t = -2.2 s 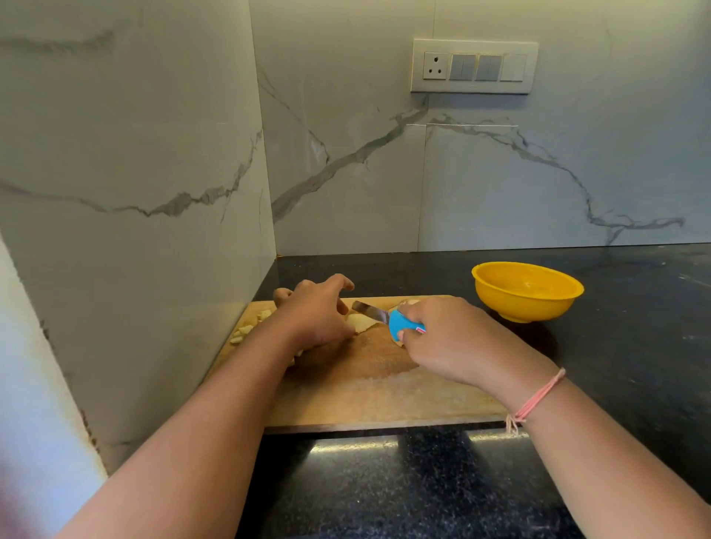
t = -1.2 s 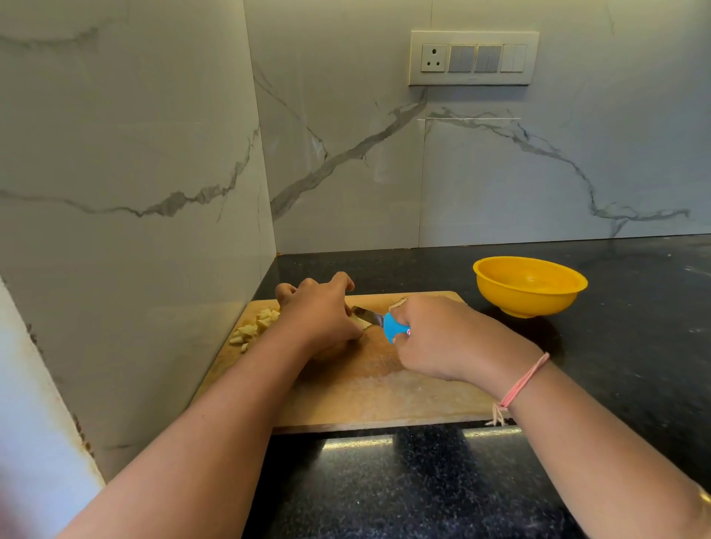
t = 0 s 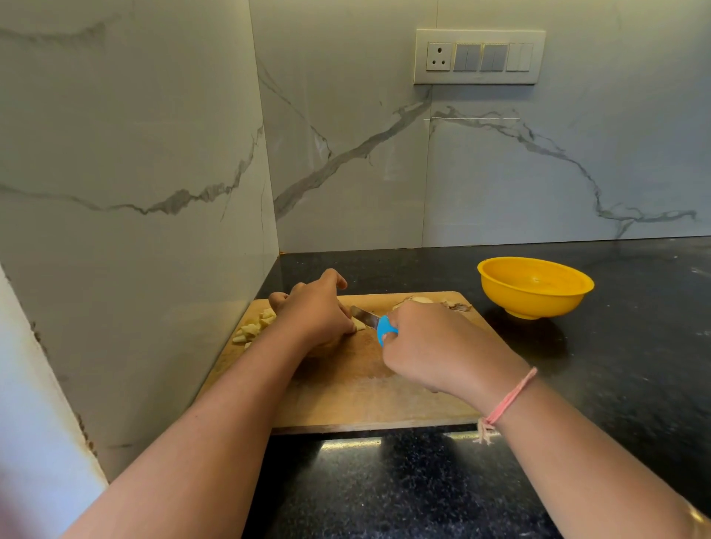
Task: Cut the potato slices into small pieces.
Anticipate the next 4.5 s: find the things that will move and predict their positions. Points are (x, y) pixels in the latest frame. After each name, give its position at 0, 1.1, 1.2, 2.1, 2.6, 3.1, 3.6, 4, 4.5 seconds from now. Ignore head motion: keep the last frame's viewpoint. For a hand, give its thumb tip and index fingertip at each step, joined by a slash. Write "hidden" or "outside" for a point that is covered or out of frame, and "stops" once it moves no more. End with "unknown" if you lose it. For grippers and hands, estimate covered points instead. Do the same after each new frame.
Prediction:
blue-handled knife: (386, 328) (427, 328) (426, 327) (411, 334) (398, 340) (409, 336) (390, 341) (402, 353) (419, 296)
pale potato slice: (358, 325) (366, 320) (366, 320) (361, 320) (366, 317) (364, 322) (370, 316) stops
left hand: (350, 315)/(345, 279) (350, 312)/(365, 292) (351, 313)/(365, 292) (362, 321)/(356, 306) (359, 320)/(352, 304) (359, 326)/(349, 308) (351, 321)/(347, 308) (353, 316)/(350, 305) (351, 319)/(351, 323)
right hand: (388, 332)/(383, 321) (435, 325)/(422, 313) (433, 324)/(422, 311) (411, 334)/(406, 316) (396, 347)/(394, 341) (409, 337)/(399, 315) (389, 346)/(383, 328) (398, 361)/(392, 339) (427, 302)/(416, 283)

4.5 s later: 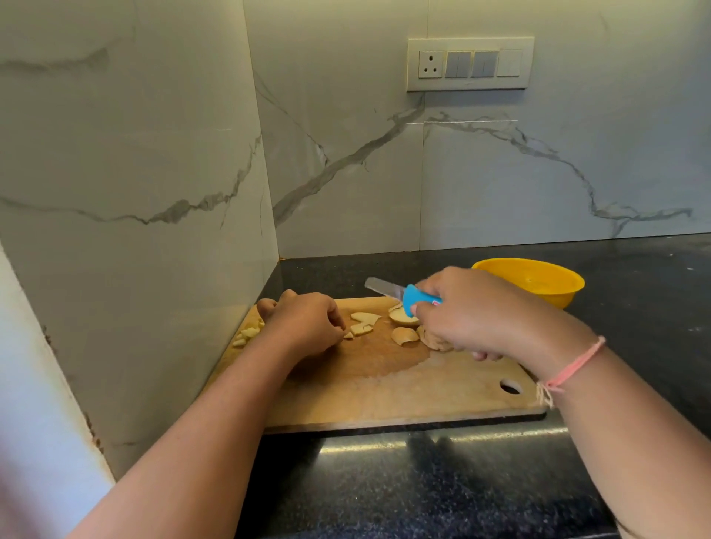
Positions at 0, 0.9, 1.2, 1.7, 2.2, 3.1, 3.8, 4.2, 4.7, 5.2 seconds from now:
blue-handled knife: (411, 297) (408, 270) (407, 268) (407, 271) (406, 287) (407, 312) (400, 314) (398, 315) (418, 326) (407, 288)
left hand: (347, 321)/(348, 325) (338, 316)/(349, 312) (373, 317)/(369, 310) (342, 321)/(337, 320) (367, 309)/(365, 301) (371, 307)/(361, 288) (370, 307)/(361, 292) (371, 307)/(363, 291) (371, 307)/(366, 291) (351, 308)/(371, 289)
right hand: (418, 302)/(408, 285) (410, 273)/(408, 269) (411, 272)/(409, 266) (410, 275)/(409, 273) (405, 286)/(407, 285) (409, 313)/(407, 300) (403, 317)/(398, 301) (404, 318)/(397, 299) (426, 327)/(416, 319) (408, 287)/(407, 268)

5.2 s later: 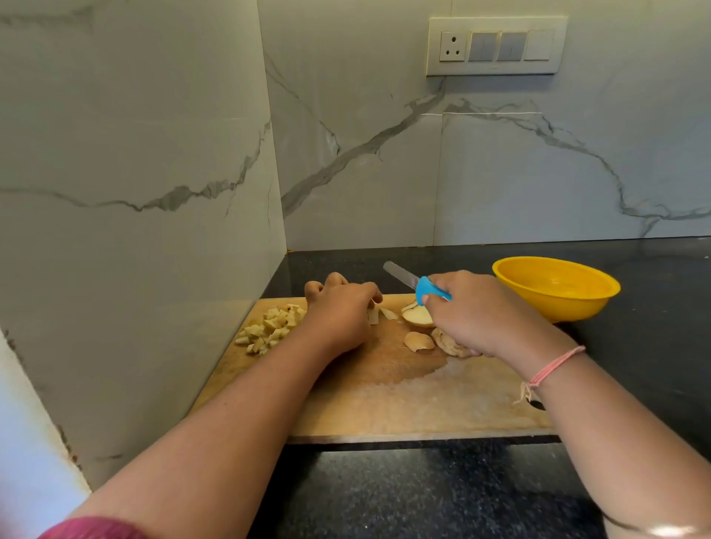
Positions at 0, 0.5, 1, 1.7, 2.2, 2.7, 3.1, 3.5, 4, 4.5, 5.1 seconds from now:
blue-handled knife: (424, 288) (414, 316) (405, 327) (406, 323) (410, 340) (427, 276) (431, 276) (432, 279) (424, 284) (418, 317) (428, 341)
pale potato slice: (374, 316) (377, 319) (370, 320) (369, 319) (367, 320) (389, 315) (389, 315) (389, 315) (382, 317) (375, 318) (377, 318)
left hand: (363, 307)/(384, 288) (366, 308)/(357, 301) (373, 312)/(356, 308) (354, 314)/(353, 312) (355, 314)/(352, 312) (379, 310)/(384, 306) (378, 308)/(386, 307) (354, 306)/(354, 306) (393, 308)/(379, 298) (369, 309)/(360, 303) (370, 307)/(359, 303)
right hand: (426, 288)/(424, 266) (418, 317)/(408, 293) (411, 330)/(402, 312) (411, 328)/(403, 311) (417, 346)/(407, 326) (434, 272)/(428, 260) (432, 273)/(434, 263) (434, 277)/(436, 274) (426, 280)/(427, 279) (426, 313)/(414, 292) (433, 344)/(423, 322)

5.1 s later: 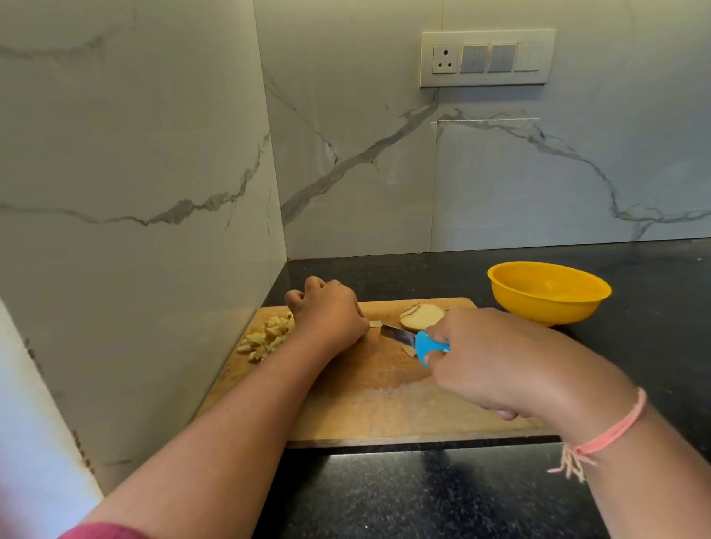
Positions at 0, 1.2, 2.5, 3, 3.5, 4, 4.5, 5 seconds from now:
blue-handled knife: (423, 345) (429, 289) (438, 275) (429, 282) (416, 295) (419, 343) (411, 347) (408, 344)
potato slice with brown skin: (409, 350) (409, 350) (419, 346) (381, 335) stops
left hand: (367, 313)/(357, 309) (376, 309)/(381, 304) (431, 345)/(412, 334) (394, 336)/(375, 324) (374, 332)/(376, 319) stops
right hand: (428, 347)/(418, 326) (434, 285)/(425, 273) (444, 276)/(440, 277) (435, 282)/(431, 282) (419, 295)/(417, 295) (415, 337)/(408, 317) (405, 354)/(407, 338) (407, 357)/(405, 342)

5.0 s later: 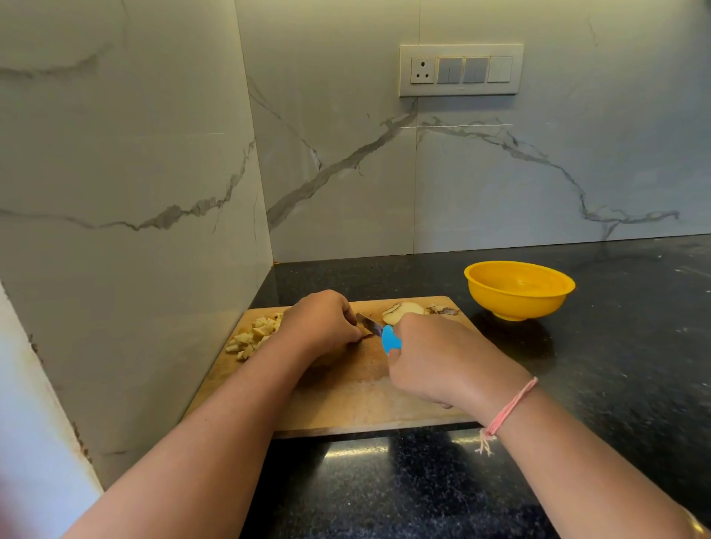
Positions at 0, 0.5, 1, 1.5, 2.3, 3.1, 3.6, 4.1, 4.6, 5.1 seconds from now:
blue-handled knife: (389, 338) (394, 343) (413, 336) (404, 345) (401, 347) (402, 352) (425, 340) (413, 343) stops
left hand: (360, 328)/(358, 320) (362, 327)/(357, 325) (362, 329)/(364, 318) (353, 328)/(360, 315) (354, 325)/(368, 320) (366, 322)/(363, 321) (367, 320)/(367, 314) (363, 324)/(368, 319) (367, 318)/(366, 313) (372, 312)/(382, 306)
right hand: (388, 350)/(386, 336) (394, 353)/(392, 342) (407, 332)/(407, 315) (399, 341)/(401, 332) (396, 344)/(400, 334) (403, 364)/(404, 343) (427, 344)/(422, 331) (415, 344)/(415, 336) (420, 349)/(417, 334) (421, 352)/(419, 334)

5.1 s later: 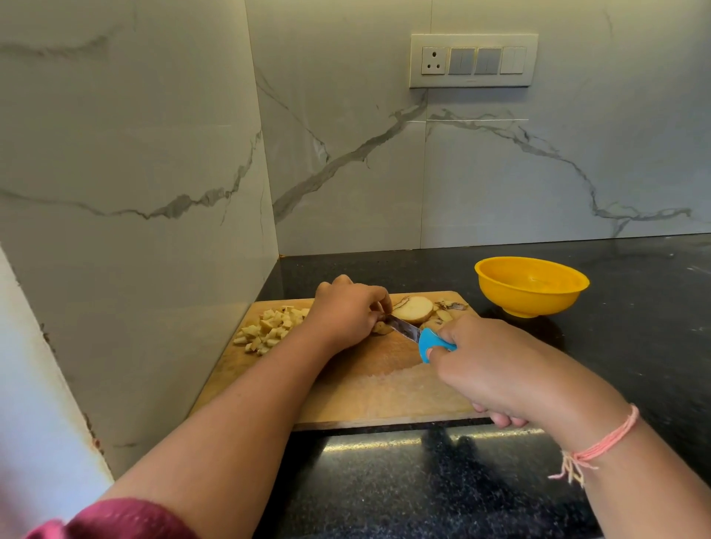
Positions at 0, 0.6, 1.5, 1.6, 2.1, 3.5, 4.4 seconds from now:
blue-handled knife: (428, 341) (420, 345) (415, 349) (412, 347) (431, 368) (427, 350) (414, 309)
potato slice with brown skin: (381, 327) (370, 335) (376, 332) (376, 332) (378, 332) (365, 333) (365, 333)
left hand: (381, 307)/(391, 300) (354, 298)/(362, 294) (371, 326)/(376, 318) (370, 325)/(376, 319) (368, 326)/(374, 320) (359, 325)/(366, 299) (351, 298)/(348, 295)
right hand: (434, 348)/(431, 330) (426, 347)/(420, 330) (421, 355)/(423, 346) (418, 355)/(415, 342) (436, 374)/(431, 346) (423, 354)/(420, 339) (417, 313)/(414, 306)

